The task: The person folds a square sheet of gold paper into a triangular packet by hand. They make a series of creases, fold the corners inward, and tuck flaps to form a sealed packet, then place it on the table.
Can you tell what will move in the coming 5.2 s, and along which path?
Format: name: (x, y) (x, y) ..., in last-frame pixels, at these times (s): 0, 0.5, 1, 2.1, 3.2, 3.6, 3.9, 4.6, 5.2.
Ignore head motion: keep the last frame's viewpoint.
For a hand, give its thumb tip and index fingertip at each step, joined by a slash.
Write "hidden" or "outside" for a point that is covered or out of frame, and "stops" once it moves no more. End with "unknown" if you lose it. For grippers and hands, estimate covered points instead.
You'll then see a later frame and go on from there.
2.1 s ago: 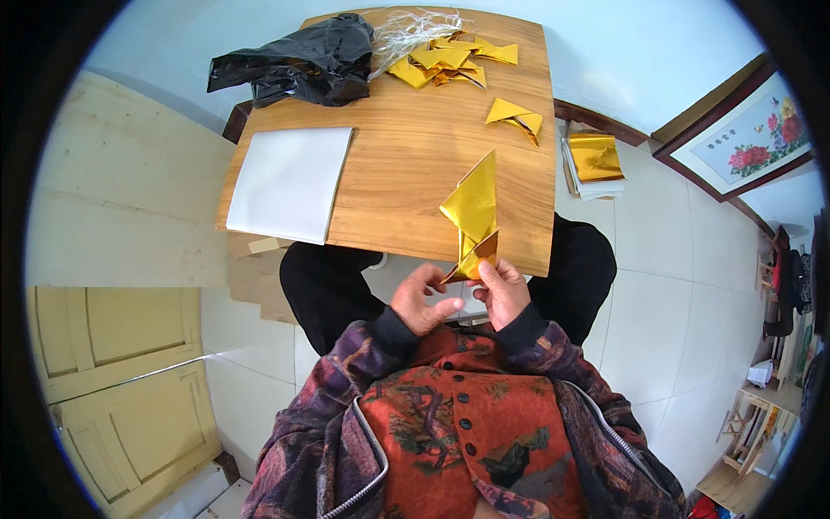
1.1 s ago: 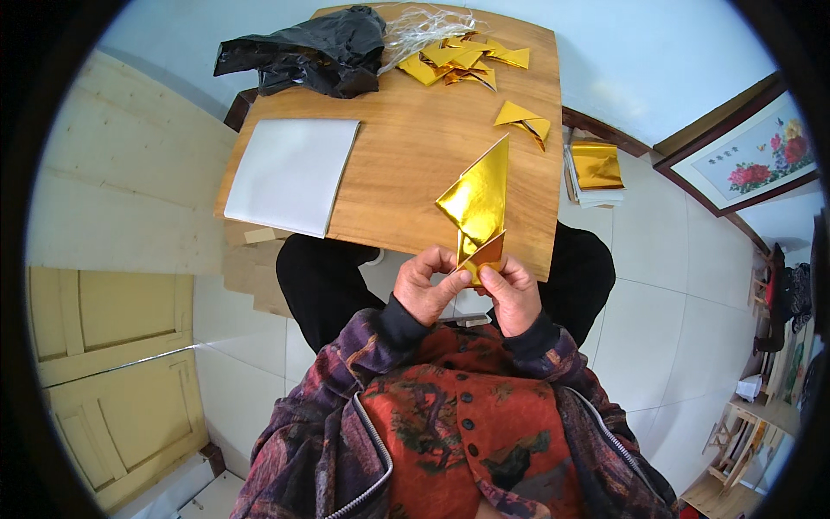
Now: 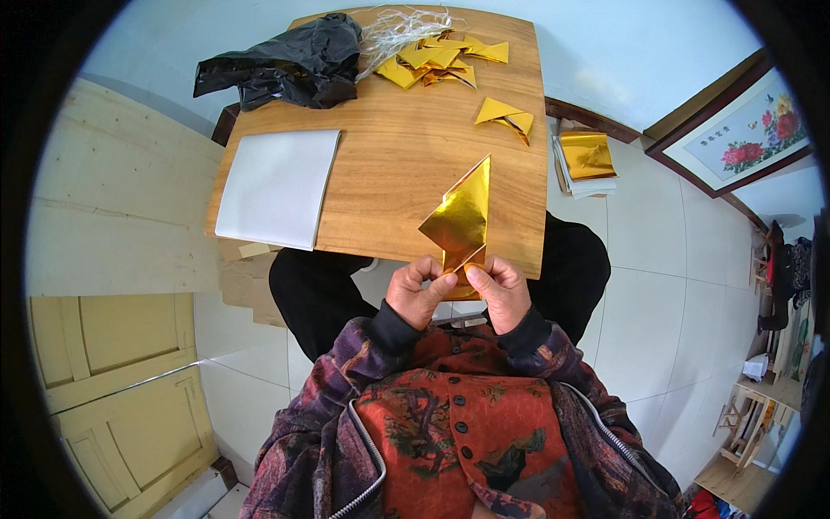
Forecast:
partly folded gold foil paper: (463, 231) (478, 227) (479, 235) (477, 243) (469, 254) (454, 270) (454, 270) (458, 277) (446, 273)
left hand: (454, 276)/(445, 284) (461, 284)/(453, 269) (440, 264)/(442, 259) (429, 256)/(441, 266) (431, 271)/(428, 266) (415, 255)/(426, 262) (427, 261)/(430, 262) (443, 290)/(443, 263) (444, 287)/(441, 259)
right hand: (469, 269)/(472, 280) (484, 255)/(486, 270) (471, 264)/(471, 266) (468, 266)/(464, 270) (516, 258)/(519, 221) (486, 299)/(488, 296) (480, 300)/(481, 295) (481, 263)/(488, 259) (463, 267)/(469, 238)

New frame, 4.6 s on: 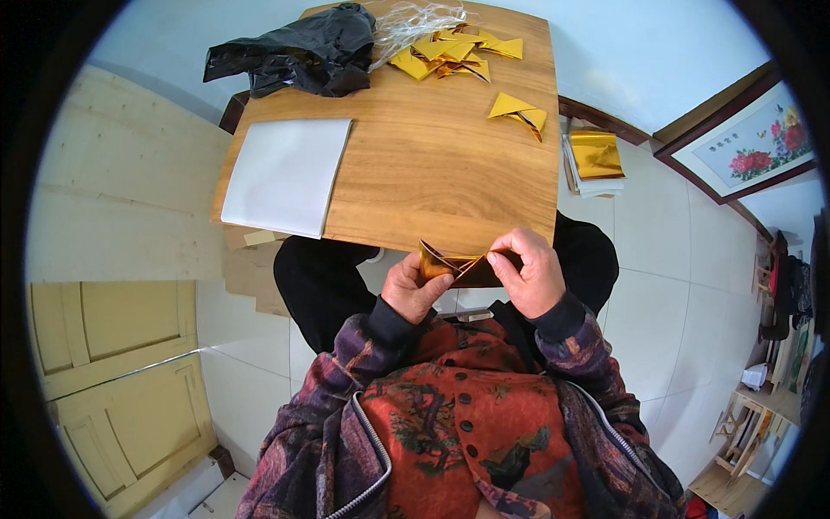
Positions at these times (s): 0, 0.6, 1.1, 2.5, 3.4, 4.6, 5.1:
partly folded gold foil paper: (467, 270) (455, 266) (442, 266) (450, 222) (466, 221) stops
left hand: (451, 283)/(452, 256) (452, 280)/(450, 252) (462, 285)/(459, 255) (425, 222)/(415, 233) (431, 222)/(421, 216) (432, 270)/(431, 226) (420, 269)/(425, 213)
right hand: (491, 257)/(499, 254) (473, 260)/(480, 231) (457, 268)/(465, 264) (476, 226)/(469, 197) (446, 256)/(439, 241) (447, 291)/(433, 241) (451, 279)/(432, 241)

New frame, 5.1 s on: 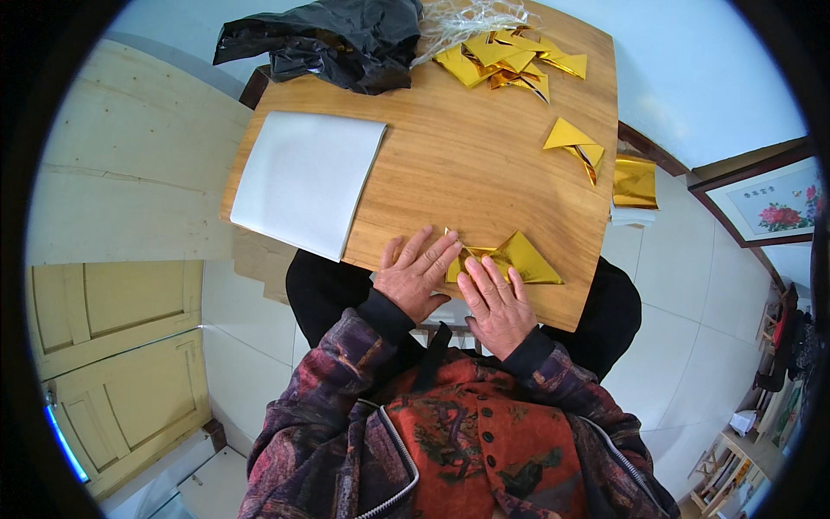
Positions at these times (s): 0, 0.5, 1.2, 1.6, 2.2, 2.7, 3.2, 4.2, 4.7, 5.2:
left hand: (443, 298)/(457, 243) (435, 287)/(451, 236) (438, 294)/(456, 262) (433, 295)/(448, 264) (437, 287)/(451, 267) (425, 281)/(454, 249) (421, 271)/(455, 232) (407, 268)/(451, 237) (446, 290)/(464, 255) (454, 300)/(475, 267)
right hand: (474, 312)/(461, 275) (475, 309)/(460, 274) (473, 313)/(462, 272) (474, 314)/(462, 271) (466, 319)/(458, 268) (465, 314)/(456, 265) (465, 312)/(444, 273) (458, 311)/(442, 266) (484, 309)/(490, 269) (477, 323)/(483, 271)

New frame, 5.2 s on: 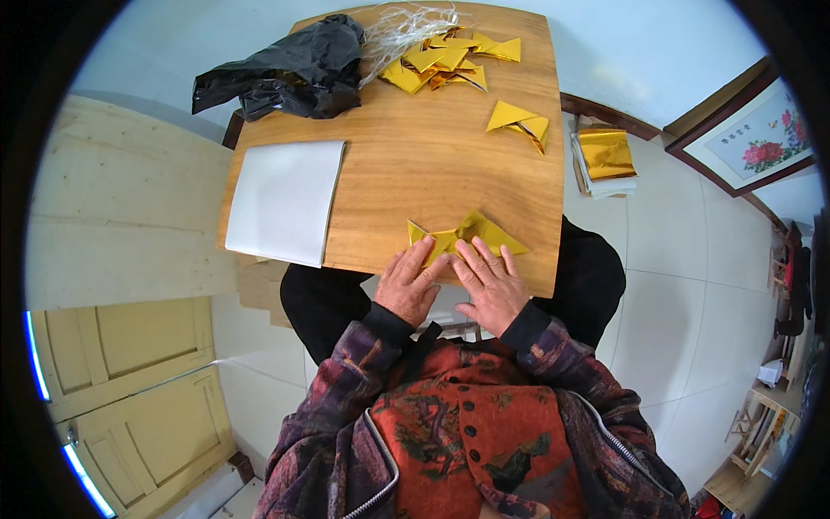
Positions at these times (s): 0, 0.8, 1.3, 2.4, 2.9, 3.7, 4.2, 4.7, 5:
partly folded gold foil paper: (462, 236) (460, 240) (462, 245) (469, 257) (449, 223) (444, 245) (451, 229) (464, 253) (464, 259)
left hand: (434, 290)/(444, 254) (438, 286)/(441, 253) (432, 285)/(439, 257) (441, 270)/(445, 261) (437, 251)/(439, 250) (438, 253)/(436, 246) (403, 284)/(420, 258) (438, 258)/(461, 234) (443, 261)/(467, 233)
right hand: (460, 309)/(454, 257) (464, 296)/(473, 238) (487, 304)/(493, 254) (503, 285)/(496, 278) (498, 270)/(510, 230) (483, 255)/(489, 250) (474, 205)/(473, 195) (459, 211)/(455, 203) (459, 209)/(448, 201)

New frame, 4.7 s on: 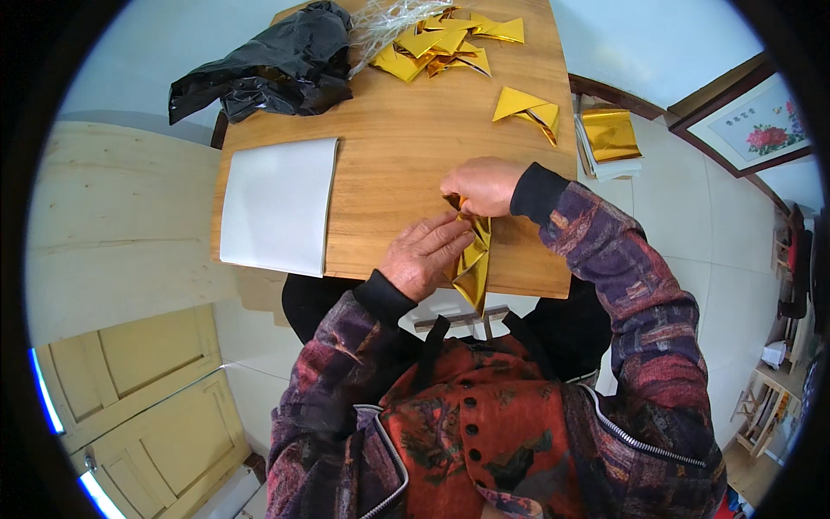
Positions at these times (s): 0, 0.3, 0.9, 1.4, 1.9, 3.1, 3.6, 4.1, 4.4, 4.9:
left hand: (447, 260)/(470, 234) (452, 261)/(476, 232) (451, 255)/(469, 235) (459, 246)/(471, 218) (457, 259)/(470, 204) (465, 278)/(476, 223) (465, 285)/(477, 224) (456, 285)/(478, 226) (453, 285)/(479, 227) (454, 277)/(477, 229)
right hand: (466, 208)/(461, 199) (466, 205)/(454, 197) (468, 213)/(474, 199) (476, 228)/(476, 206) (486, 245)/(480, 217) (508, 292)/(499, 283) (512, 292)/(501, 284) (506, 275)/(508, 273) (502, 265)/(506, 265) (502, 262)/(508, 262)

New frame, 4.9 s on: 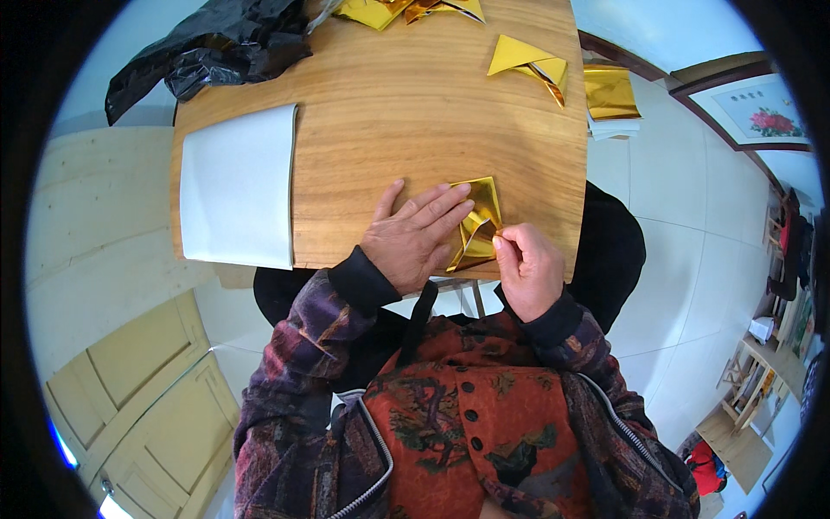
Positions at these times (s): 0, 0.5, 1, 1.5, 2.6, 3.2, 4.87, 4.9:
partly folded gold foil paper: (476, 224) (477, 224) (478, 223) (475, 228) (478, 225) (478, 225) (488, 212) (489, 212)
left hand: (442, 257)/(468, 203) (444, 262)/(470, 204) (445, 260)/(478, 209) (447, 243)/(477, 216) (455, 240)/(480, 213) (457, 238)/(478, 213) (464, 252)/(487, 209) (464, 252)/(487, 209)
right hand: (497, 241)/(504, 241) (497, 237)/(505, 237) (494, 237)/(507, 237) (494, 236)/(505, 239) (501, 238)/(505, 237) (502, 239)/(504, 236) (471, 293)/(461, 252) (471, 293)/(461, 252)

